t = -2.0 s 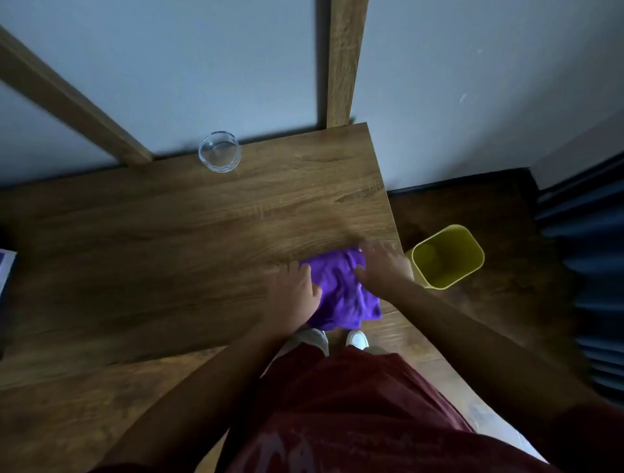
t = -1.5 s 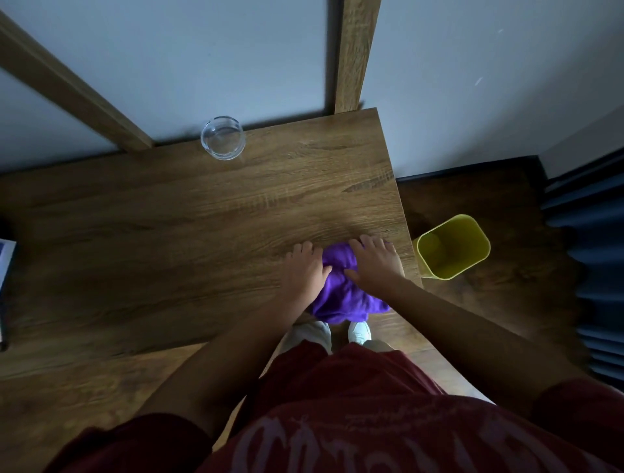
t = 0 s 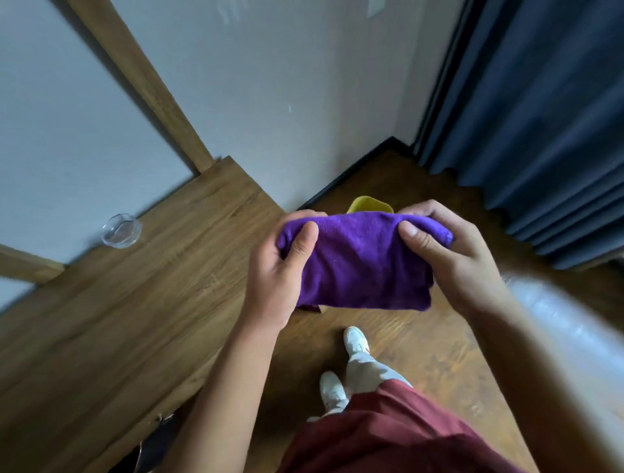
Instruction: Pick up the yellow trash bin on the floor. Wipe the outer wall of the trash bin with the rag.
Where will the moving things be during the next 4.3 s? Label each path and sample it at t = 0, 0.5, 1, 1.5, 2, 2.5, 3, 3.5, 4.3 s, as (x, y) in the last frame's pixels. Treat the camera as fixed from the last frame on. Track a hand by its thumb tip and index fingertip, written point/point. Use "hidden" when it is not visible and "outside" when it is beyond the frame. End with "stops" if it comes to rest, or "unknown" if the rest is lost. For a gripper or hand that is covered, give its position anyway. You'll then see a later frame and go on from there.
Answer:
purple rag: (363, 260) (577, 284) outside (528, 231) (445, 245) (427, 262) (443, 268) (446, 278) (455, 280)
yellow trash bin: (370, 205) (370, 205) (370, 205) (370, 205) (370, 205) (370, 205) (370, 205) (371, 232) (415, 243)
left hand: (311, 222)/(323, 217) (580, 234)/(584, 228) outside (509, 195)/(511, 198) (432, 224)/(432, 225) (414, 244)/(417, 244) (403, 235)/(403, 234) (384, 242)/(388, 229) (419, 239)/(426, 227)
right hand: (400, 230)/(394, 229) outside outside (547, 229)/(551, 215) (458, 241)/(456, 235) (434, 256)/(435, 253) (442, 264)/(445, 260) (445, 270)/(448, 266) (457, 271)/(460, 268)

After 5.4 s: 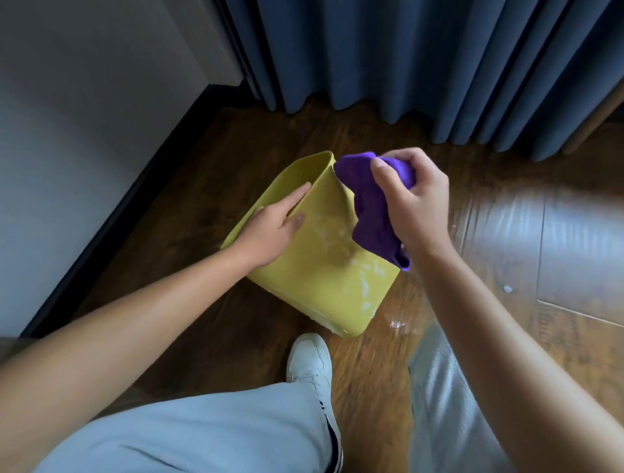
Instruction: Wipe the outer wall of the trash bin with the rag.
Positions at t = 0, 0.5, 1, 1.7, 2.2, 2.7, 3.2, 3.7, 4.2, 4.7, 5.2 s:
purple rag: (372, 207) (337, 209) (364, 245) (397, 244) (326, 208) (371, 252) (371, 296) (383, 256) (405, 249) (412, 250) (414, 257)
yellow trash bin: (314, 246) (311, 252) (309, 243) (308, 242) (321, 240) (307, 239) (311, 241) (304, 238) (315, 228) (332, 227) (317, 234)
left hand: (301, 210)/(307, 179) (300, 215)/(306, 195) (288, 209)/(289, 184) (278, 208)/(277, 184) (269, 184)/(284, 187) (274, 201)/(272, 186) (274, 217)/(272, 195) (276, 235)/(270, 195) (329, 194)/(332, 159) (336, 250)/(354, 222) (336, 187)/(344, 159)
right hand: (379, 163)/(380, 164) (305, 177)/(315, 149) (365, 212)/(376, 201) (400, 211)/(418, 216) (293, 216)/(299, 188) (348, 250)/(360, 233) (393, 271)/(401, 267) (388, 227)/(397, 215) (424, 215)/(426, 210) (430, 218)/(433, 214) (430, 221)/(432, 219)

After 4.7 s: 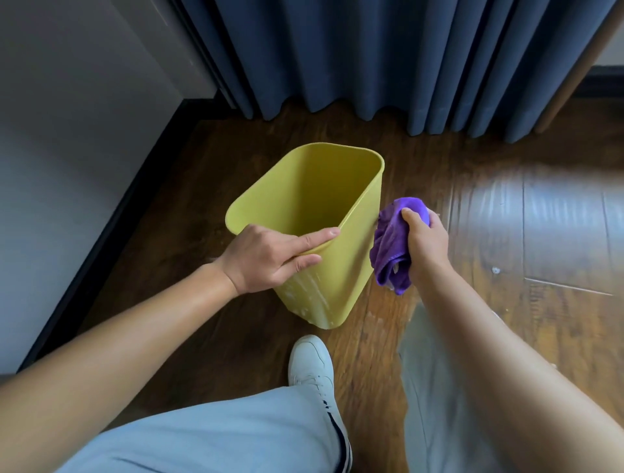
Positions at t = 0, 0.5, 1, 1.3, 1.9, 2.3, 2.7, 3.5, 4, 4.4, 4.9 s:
purple rag: (395, 244) (398, 250) (395, 248) (397, 247) (363, 192) (306, 201) (348, 230) (381, 218) (325, 216) (371, 241) (384, 229)
yellow trash bin: (317, 229) (306, 238) (299, 231) (300, 233) (315, 242) (314, 252) (291, 231) stops
left hand: (318, 252)/(332, 223) (310, 191)/(316, 163) (290, 212)/(284, 159) (287, 204)/(282, 165) (281, 191)/(285, 160) (279, 186)/(283, 162) (237, 184)/(235, 163) (235, 179)/(234, 162) (249, 174)/(248, 157) (252, 179)/(243, 156) (235, 189)/(233, 164)
right hand: (408, 211)/(412, 206) (409, 214)/(412, 210) (406, 212)/(410, 210) (408, 212)/(411, 208) (366, 171)/(371, 145) (288, 168)/(293, 144) (325, 204)/(331, 192) (380, 196)/(389, 181) (293, 210)/(301, 191) (365, 225)/(375, 213) (383, 202)/(386, 193)

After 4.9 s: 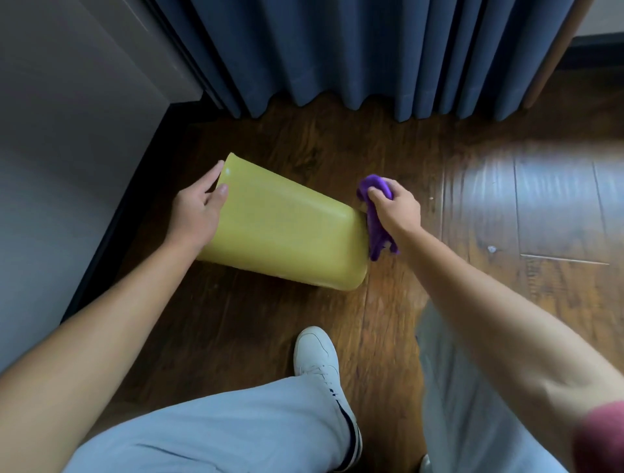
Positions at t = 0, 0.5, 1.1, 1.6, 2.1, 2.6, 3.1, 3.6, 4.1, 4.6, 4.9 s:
purple rag: (376, 216) (364, 243) (396, 240) (403, 223) (396, 227) (396, 225) (395, 223) (398, 223) (397, 222) (372, 204) (288, 196)
yellow trash bin: (283, 224) (281, 219) (284, 219) (304, 215) (299, 216) (298, 209) (301, 252) (297, 244) (298, 244) (301, 253) (302, 261)
left hand: (224, 187)/(220, 163) (221, 174)/(219, 156) (225, 179)/(224, 157) (256, 218)/(249, 186) (256, 254)/(264, 221) (252, 230)/(260, 198) (247, 208)/(253, 181) (271, 231)/(267, 181) (261, 211)/(258, 170) (259, 217)/(260, 184) (260, 218)/(258, 188)
right hand: (373, 189)/(375, 180) (364, 234)/(373, 220) (408, 215)/(414, 207) (418, 195)/(416, 192) (410, 199)/(407, 197) (410, 197)/(408, 196) (410, 194)/(407, 193) (414, 195)/(411, 194) (414, 196)/(410, 194) (370, 187)/(373, 168) (270, 191)/(264, 161)

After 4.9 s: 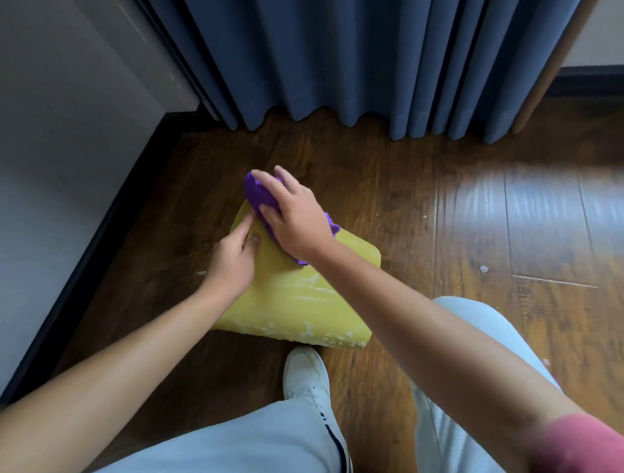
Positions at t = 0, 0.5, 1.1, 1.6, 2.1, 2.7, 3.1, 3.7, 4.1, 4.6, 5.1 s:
purple rag: (283, 213) (335, 248) (367, 259) (336, 254) (376, 279) (375, 255) (386, 240) (379, 240) (369, 234) (325, 188) (342, 259)
yellow trash bin: (295, 280) (283, 273) (285, 273) (284, 271) (289, 271) (287, 272) (292, 265) (293, 266) (299, 257) (300, 264) (286, 252)
left hand: (254, 235)/(252, 204) (234, 242)/(228, 213) (237, 238)/(234, 210) (235, 239)/(229, 212) (238, 233)/(236, 205) (241, 230)/(240, 204) (279, 262)/(278, 210) (247, 301)/(244, 243) (253, 215)/(257, 194) (288, 214)/(293, 196) (247, 195)/(250, 181)
right hand: (265, 208)/(259, 176) (318, 232)/(323, 220) (367, 234)/(368, 222) (322, 264)/(322, 243) (387, 259)/(395, 245) (366, 243)/(371, 231) (385, 222)/(388, 204) (378, 221)/(382, 204) (373, 210)/(373, 196) (337, 163)/(342, 136) (334, 243)/(341, 231)

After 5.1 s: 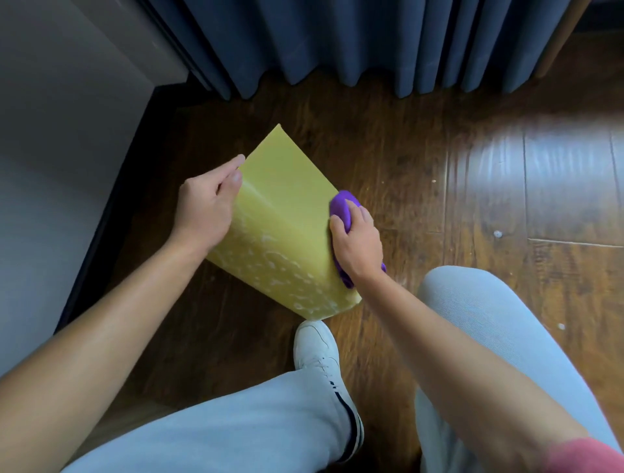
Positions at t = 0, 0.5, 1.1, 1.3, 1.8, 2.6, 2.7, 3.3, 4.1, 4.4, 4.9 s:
purple rag: (345, 232) (376, 262) (376, 208) (390, 199) (394, 199) (395, 198) (392, 200) (290, 183) (369, 260) (385, 269) (326, 205)
yellow trash bin: (283, 229) (281, 233) (289, 236) (291, 226) (291, 215) (296, 231) (298, 231) (298, 247) (284, 265) (278, 262) (275, 222)
left hand: (236, 171)/(239, 156) (226, 174)/(229, 158) (252, 162)/(248, 135) (256, 180)/(248, 129) (236, 191)/(230, 159) (232, 184)/(234, 156) (236, 183)/(237, 153) (234, 192)/(231, 165) (217, 208)/(218, 198) (207, 204)/(208, 198) (216, 176)/(213, 163)
right hand: (336, 216)/(343, 203) (391, 243)/(398, 240) (387, 177)/(384, 167) (402, 168)/(401, 161) (407, 168)/(407, 157) (408, 165)/(404, 155) (403, 167)/(399, 157) (266, 150)/(261, 140) (346, 229)/(338, 224) (360, 239)/(358, 239) (316, 178)/(313, 157)

